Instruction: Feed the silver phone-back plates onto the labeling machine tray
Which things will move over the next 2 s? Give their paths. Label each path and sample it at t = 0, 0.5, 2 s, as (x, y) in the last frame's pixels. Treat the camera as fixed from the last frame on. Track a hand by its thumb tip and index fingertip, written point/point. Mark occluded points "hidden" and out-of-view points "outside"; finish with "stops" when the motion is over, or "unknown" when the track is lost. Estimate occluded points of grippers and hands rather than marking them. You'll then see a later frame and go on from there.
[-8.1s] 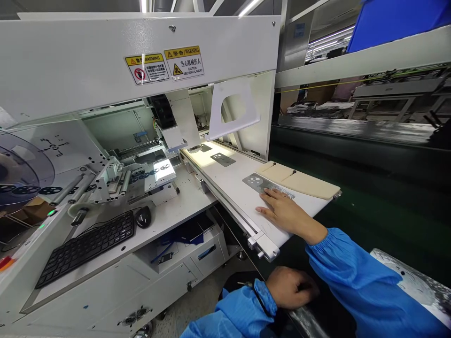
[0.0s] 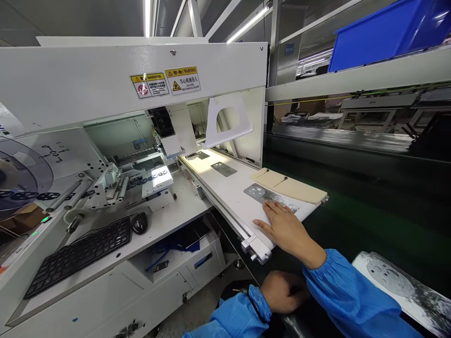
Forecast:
silver phone-back plate: (270, 198) (270, 197) (256, 191)
left hand: (312, 298)/(314, 297) (311, 297)/(313, 296) (312, 299)/(310, 306)

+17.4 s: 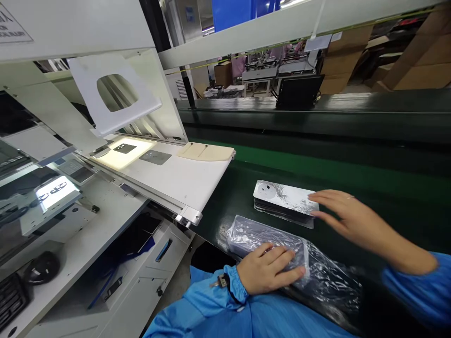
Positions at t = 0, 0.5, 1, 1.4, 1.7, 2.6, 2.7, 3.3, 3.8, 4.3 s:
silver phone-back plate: (286, 196) (253, 182) (221, 168) (188, 173) (186, 169) (186, 163) (186, 163) (181, 163) stops
plastic-wrapped bundle of plates: (268, 246) (265, 245) (252, 240) (244, 235) (245, 234) (244, 232) (244, 232) (259, 243) (267, 246) (268, 248)
left hand: (295, 284)/(305, 270) (227, 233)/(228, 212) (222, 230)/(229, 213) (223, 230)/(229, 214) (222, 230)/(230, 215) (222, 230)/(230, 214) (222, 230)/(229, 214) (233, 259)/(230, 210) (245, 257)/(237, 211) (244, 258)/(238, 213)

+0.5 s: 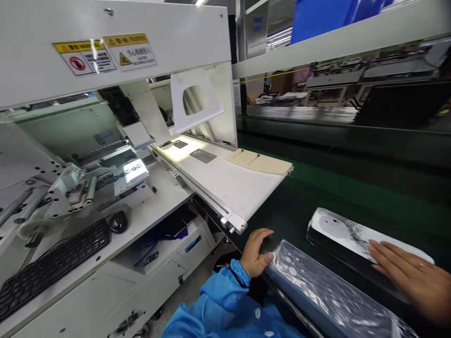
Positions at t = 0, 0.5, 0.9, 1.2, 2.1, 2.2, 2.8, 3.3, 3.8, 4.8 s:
silver phone-back plate: (319, 208) (284, 185) (239, 180) (237, 176) (238, 170) stops
plastic-wrapped bundle of plates: (324, 293) (304, 279) (293, 267) (294, 266) (293, 265) (293, 264) (314, 286) (324, 294) (326, 298) (340, 311)
left hand: (272, 256)/(273, 233) (267, 251)/(274, 234) (267, 251)/(274, 235) (267, 252)/(275, 237) (266, 251)/(275, 237) (267, 251)/(274, 236) (275, 289)/(276, 232) (290, 293)/(285, 236) (289, 295)/(285, 238) (285, 238)/(284, 255)

